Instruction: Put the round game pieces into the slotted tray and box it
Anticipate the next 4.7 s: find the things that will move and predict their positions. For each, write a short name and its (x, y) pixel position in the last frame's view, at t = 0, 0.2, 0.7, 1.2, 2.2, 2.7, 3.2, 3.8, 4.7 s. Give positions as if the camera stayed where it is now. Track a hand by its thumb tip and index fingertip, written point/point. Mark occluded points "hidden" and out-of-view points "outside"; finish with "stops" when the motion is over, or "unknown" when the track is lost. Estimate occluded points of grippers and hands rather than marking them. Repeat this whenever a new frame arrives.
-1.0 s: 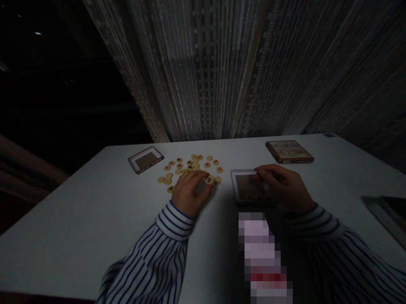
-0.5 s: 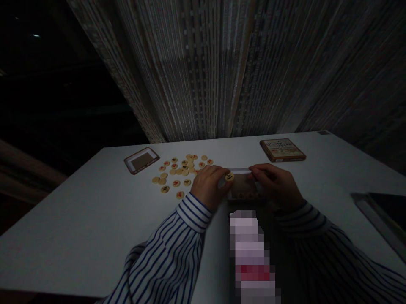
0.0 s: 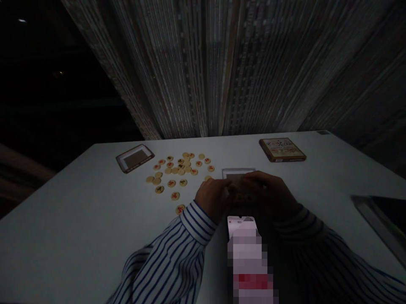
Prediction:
left hand: (232, 191)/(231, 183) (232, 191)/(231, 183) (234, 194)/(234, 188) (231, 191)/(230, 181) (231, 185)/(232, 181) (230, 185)/(230, 181) (229, 184)/(230, 180) (229, 185)/(232, 182) (222, 189)/(224, 181)
right hand: (244, 182)/(242, 181) (240, 186)/(238, 184) (237, 189)/(236, 188) (241, 185)/(238, 181) (239, 186)/(234, 180) (238, 187)/(233, 180) (236, 189)/(233, 180) (236, 192)/(230, 183) (242, 179)/(236, 172)

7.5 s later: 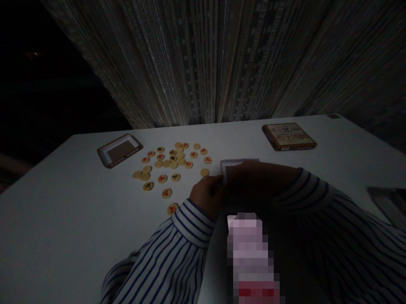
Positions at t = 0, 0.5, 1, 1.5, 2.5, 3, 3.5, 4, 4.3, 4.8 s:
round wooden game piece with red character: (205, 172) (205, 172) (205, 172) (205, 172) (205, 172) (205, 172) (205, 172) (206, 172) (205, 173) (195, 153)
left hand: (221, 187)/(223, 177) (221, 188)/(223, 177) (220, 187)/(223, 176) (229, 198)/(224, 175) (190, 183)/(191, 173) (147, 178)/(151, 170) (187, 180)/(190, 169) (206, 177)/(206, 166) (207, 175)/(209, 171) (198, 156)/(200, 151)

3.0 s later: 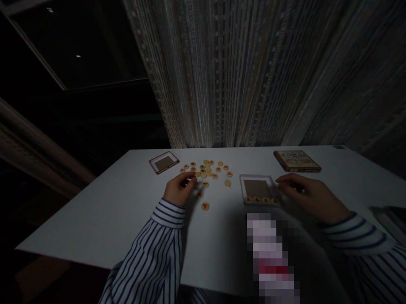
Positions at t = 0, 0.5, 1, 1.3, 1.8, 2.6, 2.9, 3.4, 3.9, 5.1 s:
round wooden game piece with red character: (228, 183) (228, 183) (229, 183) (229, 184) (224, 167) (227, 169) (228, 170) (226, 180) (219, 185) (215, 187)
left hand: (196, 178)/(196, 175) (218, 185)/(219, 178) (230, 186)/(229, 179) (230, 185)/(231, 183) (226, 169)/(226, 166) (226, 167)/(229, 166) (227, 165)/(229, 167) (188, 161)/(189, 160) (176, 176)/(178, 175) (179, 183)/(181, 179)
right hand: (280, 185)/(275, 185) (249, 182)/(245, 181) (242, 168)/(238, 167) (241, 167)/(237, 166) (242, 166)/(238, 165) (230, 172)/(226, 167) (230, 173)/(228, 170) (227, 180)/(228, 181) (219, 186)/(221, 187) (207, 169)/(206, 167)

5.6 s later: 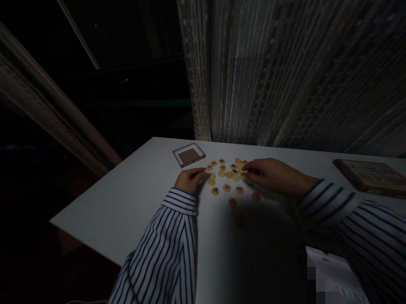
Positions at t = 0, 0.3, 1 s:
left hand: (206, 172)/(207, 170) (203, 167)/(203, 167) (199, 166)/(201, 167)
right hand: (246, 174)/(242, 171) (244, 175)/(240, 173) (236, 176)/(232, 175)

